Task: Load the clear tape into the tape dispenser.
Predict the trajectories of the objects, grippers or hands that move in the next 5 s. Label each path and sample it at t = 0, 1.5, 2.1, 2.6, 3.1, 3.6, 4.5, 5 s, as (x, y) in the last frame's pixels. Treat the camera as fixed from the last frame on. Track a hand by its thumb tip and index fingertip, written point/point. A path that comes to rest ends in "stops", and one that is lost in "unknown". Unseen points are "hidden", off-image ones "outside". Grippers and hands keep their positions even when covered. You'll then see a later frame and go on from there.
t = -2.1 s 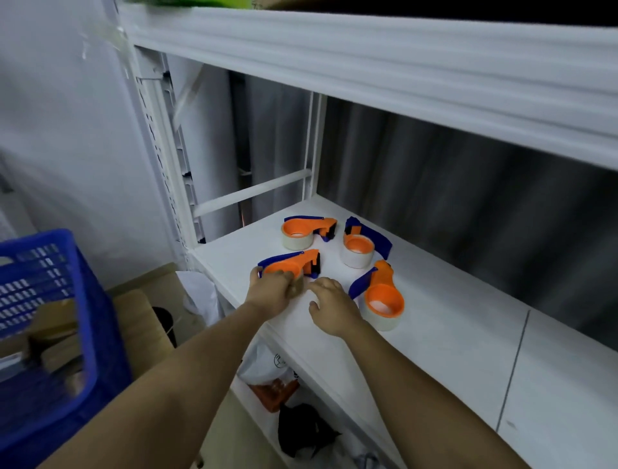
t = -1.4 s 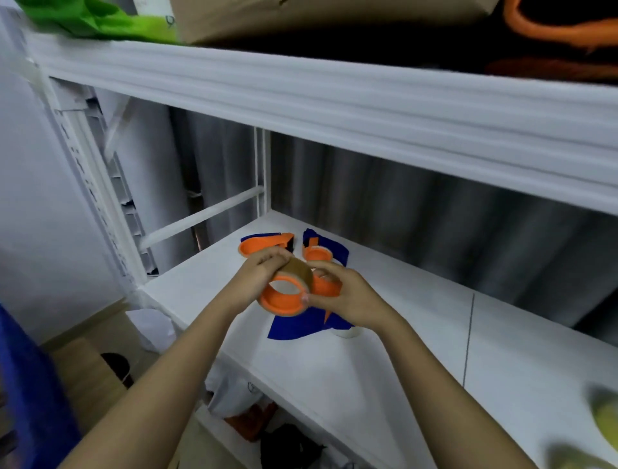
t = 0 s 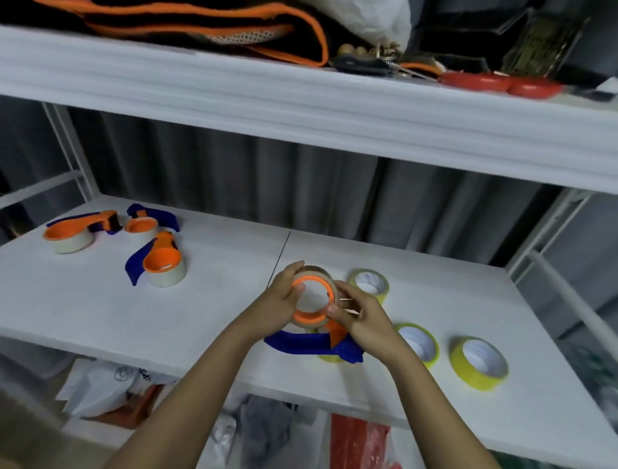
orange and blue tape dispenser: (315, 324) (338, 323) (365, 338) (392, 339) (410, 341) (404, 349) (397, 336) (416, 330)
brown tape roll: (313, 291) (340, 299) (382, 320) (449, 329) (494, 321) (495, 335) (504, 336) (565, 355)
left hand: (306, 280)/(308, 259) (325, 300)/(319, 266) (370, 318)/(362, 284) (406, 295)/(411, 288) (405, 268)/(416, 282) (398, 285)/(401, 295) (399, 290)/(399, 287) (418, 287)/(422, 290)
right hand: (326, 305)/(324, 285) (361, 311)/(360, 280) (394, 317)/(383, 303) (421, 318)/(409, 292) (420, 337)/(446, 269) (424, 327)/(430, 299) (428, 317)/(418, 308) (501, 341)/(500, 330)

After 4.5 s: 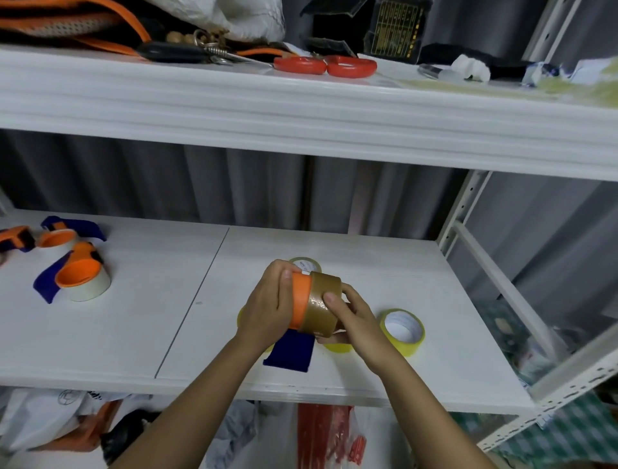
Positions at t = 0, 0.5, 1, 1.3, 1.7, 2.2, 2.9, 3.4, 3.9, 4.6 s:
orange and blue tape dispenser: (296, 317) (321, 309) (339, 304) (338, 302) (347, 301) (353, 309) (366, 312) (363, 314) (359, 340) (347, 353)
brown tape roll: (323, 305) (397, 315) (411, 287) (397, 288) stops
yellowish clear tape roll: (401, 332) (401, 332) (401, 332) (401, 332) (397, 330) (405, 306) (388, 301) (383, 300) (380, 309) (368, 321)
left hand: (290, 274)/(298, 270) (316, 269)/(323, 270) (340, 270)/(336, 265) (335, 269)/(338, 265) (343, 268)/(340, 263) (346, 272)/(348, 268) (355, 267)/(359, 267) (356, 271)/(361, 270) (349, 267)/(356, 279) (340, 279)/(348, 286)
right hand: (317, 296)/(317, 288) (396, 308)/(403, 298) (400, 286)/(429, 267) (390, 287)/(414, 261) (382, 337)/(392, 296) (392, 307)/(410, 284) (397, 287)/(383, 281) (390, 290)/(381, 277) (371, 321)/(390, 276) (373, 310)/(370, 295)

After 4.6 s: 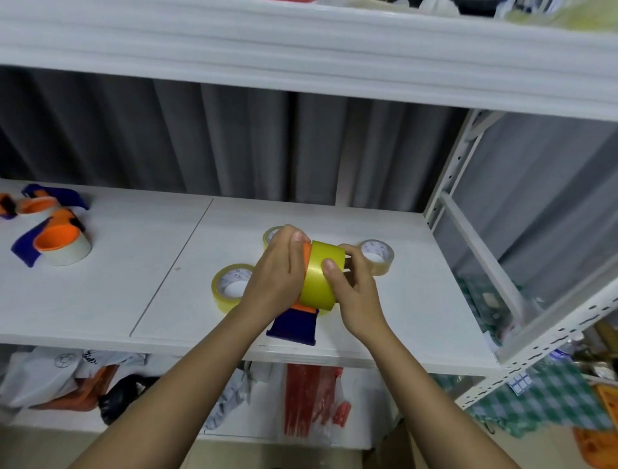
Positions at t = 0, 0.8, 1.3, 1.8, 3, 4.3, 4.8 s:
orange and blue tape dispenser: (300, 306) (296, 291) (302, 289) (323, 293) (318, 309) (326, 335) (323, 302)
yellowish clear tape roll: (323, 276) (318, 276) (310, 275) (324, 275) (326, 282) (333, 307) (324, 277)
left hand: (296, 234)/(307, 243) (312, 279)/(308, 253) (298, 281)/(300, 245) (298, 239)/(314, 248) (317, 283)/(332, 264) (332, 321)/(340, 283) (312, 290)/(321, 259)
right hand: (325, 263)/(328, 251) (288, 298)/(333, 259) (334, 272)/(337, 239) (335, 281)/(336, 252) (316, 310)/(337, 257) (329, 322)/(344, 281) (317, 295)/(332, 262)

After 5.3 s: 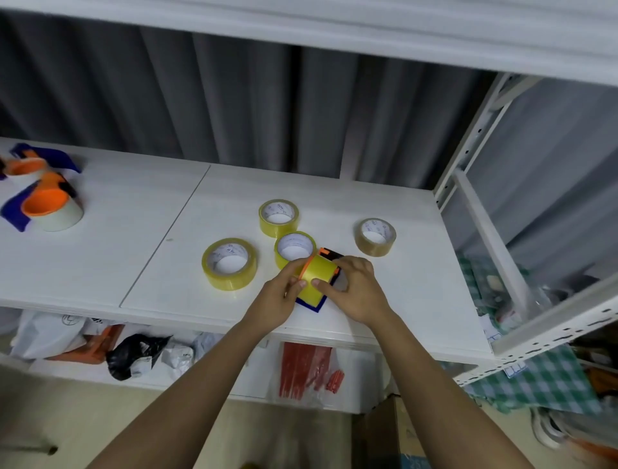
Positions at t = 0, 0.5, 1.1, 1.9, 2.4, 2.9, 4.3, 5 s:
yellowish clear tape roll: (319, 274) (314, 287) stops
left hand: (303, 278)/(310, 257) (306, 279)/(294, 300) (312, 270)/(292, 296) (316, 265)/(290, 292) (311, 278)/(307, 290) (313, 296)/(320, 263) (309, 287)/(316, 255) (310, 285)/(317, 255)
right hand: (315, 281)/(328, 256) (313, 278)/(310, 263) (322, 292)/(323, 287) (323, 296)/(323, 276) (320, 299)/(320, 272) (323, 293)/(322, 271) (321, 282)/(321, 269) (324, 284)/(320, 284)

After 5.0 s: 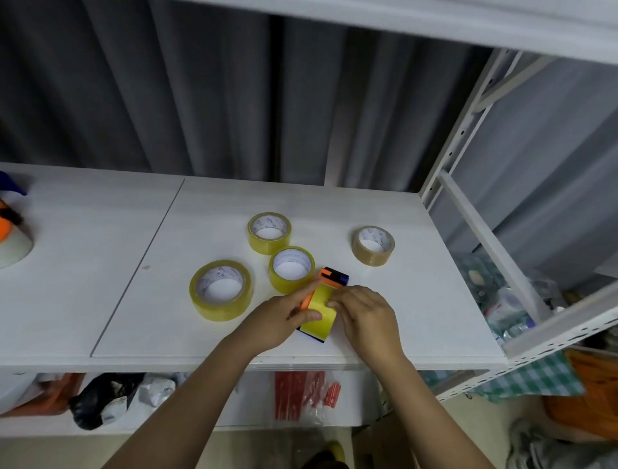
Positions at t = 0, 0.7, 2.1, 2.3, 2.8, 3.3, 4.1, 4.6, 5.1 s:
orange and blue tape dispenser: (323, 298) (321, 298) (318, 316) (321, 314) (323, 310) (315, 304) (309, 296) (307, 293) (306, 290)
yellowish clear tape roll: (321, 309) (318, 311) (313, 296) (310, 297) (307, 298) (294, 299) (288, 300) (286, 296) (287, 291)
left hand: (320, 308)/(324, 274) (321, 309)/(324, 273) (334, 301)/(309, 274) (331, 303)/(304, 278) (326, 305)/(303, 275) (311, 308)/(299, 275) (290, 282)/(290, 280) (290, 288)/(294, 279) (300, 273)/(285, 274)
right hand: (335, 306)/(332, 305) (329, 299)/(332, 302) (343, 282)/(340, 290) (344, 283)/(341, 290) (353, 287)/(348, 292) (345, 282)/(340, 289) (350, 274)/(345, 277) (355, 277)/(349, 281) (352, 270)/(345, 277)

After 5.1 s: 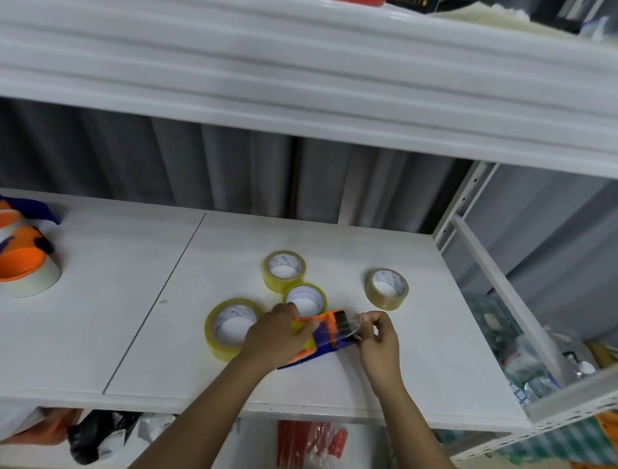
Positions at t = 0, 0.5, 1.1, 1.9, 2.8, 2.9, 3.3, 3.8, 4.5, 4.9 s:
yellowish clear tape roll: (300, 336) (304, 343) (308, 348) (308, 350) (309, 351) (309, 351) (308, 349) (308, 348) (303, 342) (303, 344)
left hand: (314, 318)/(300, 317) (316, 318)/(301, 317) (301, 335)/(322, 331) (300, 337)/(320, 330) (300, 334)/(320, 328) (301, 334)/(321, 328) (301, 332)/(319, 325) (300, 338)/(318, 327) (323, 336)/(310, 318) (325, 344)/(311, 323)
right hand: (366, 317)/(360, 324) (363, 327)/(359, 331) (362, 337)/(361, 343) (362, 339)/(361, 348) (363, 337)/(361, 345) (364, 337)/(361, 344) (363, 332)/(360, 337) (362, 327)/(358, 331) (363, 319)/(357, 332) (363, 321)/(357, 334)

